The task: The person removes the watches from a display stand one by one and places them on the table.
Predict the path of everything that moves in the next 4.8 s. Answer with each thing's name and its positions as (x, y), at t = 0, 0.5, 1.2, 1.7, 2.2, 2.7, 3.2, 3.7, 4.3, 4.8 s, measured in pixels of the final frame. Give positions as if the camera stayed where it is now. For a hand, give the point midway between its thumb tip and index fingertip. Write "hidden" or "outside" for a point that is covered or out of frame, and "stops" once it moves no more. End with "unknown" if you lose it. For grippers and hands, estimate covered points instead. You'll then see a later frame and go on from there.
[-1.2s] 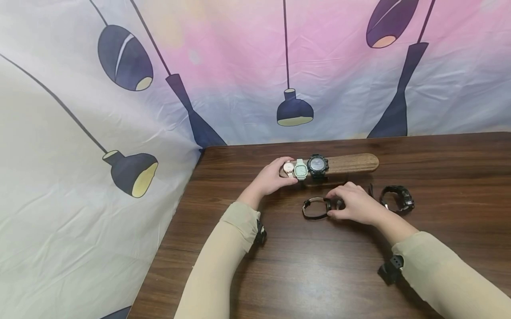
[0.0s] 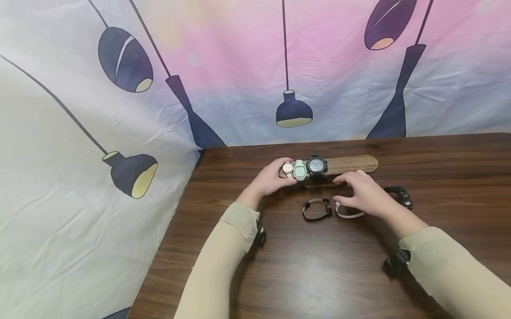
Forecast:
right hand: (329, 191) (334, 181) (338, 171) (337, 167) (332, 167) stops

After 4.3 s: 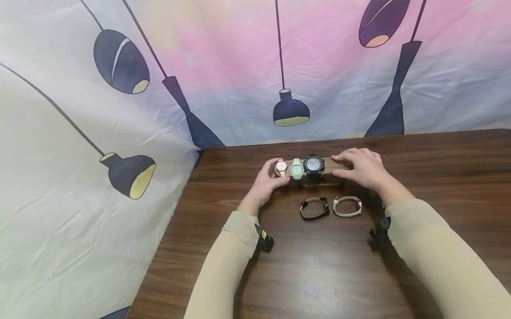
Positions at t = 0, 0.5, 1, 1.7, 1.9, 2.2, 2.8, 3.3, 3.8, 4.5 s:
white round-faced watch: (281, 167) (281, 167) (281, 168) (275, 170) (273, 171) (271, 173) (272, 183) (272, 187) (277, 193) (289, 204)
left hand: (279, 169) (277, 168) (279, 169) (273, 171) (271, 172) (269, 175) (269, 184) (270, 190) (275, 196) (286, 208)

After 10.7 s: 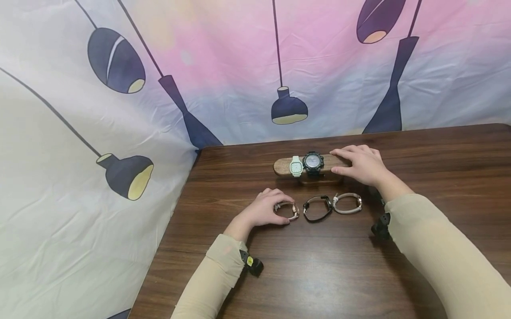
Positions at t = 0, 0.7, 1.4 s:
left hand: (286, 212) (285, 203) (279, 186)

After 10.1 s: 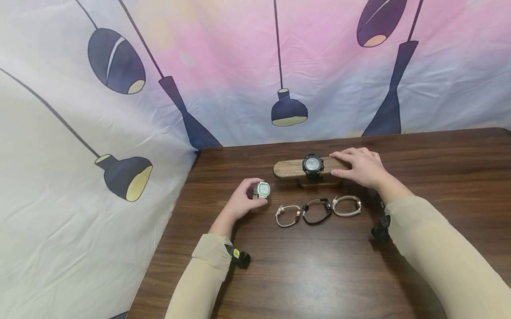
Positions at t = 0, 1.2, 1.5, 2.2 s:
mint green digital watch: (263, 190) (263, 205) stops
left hand: (258, 192) (261, 209) stops

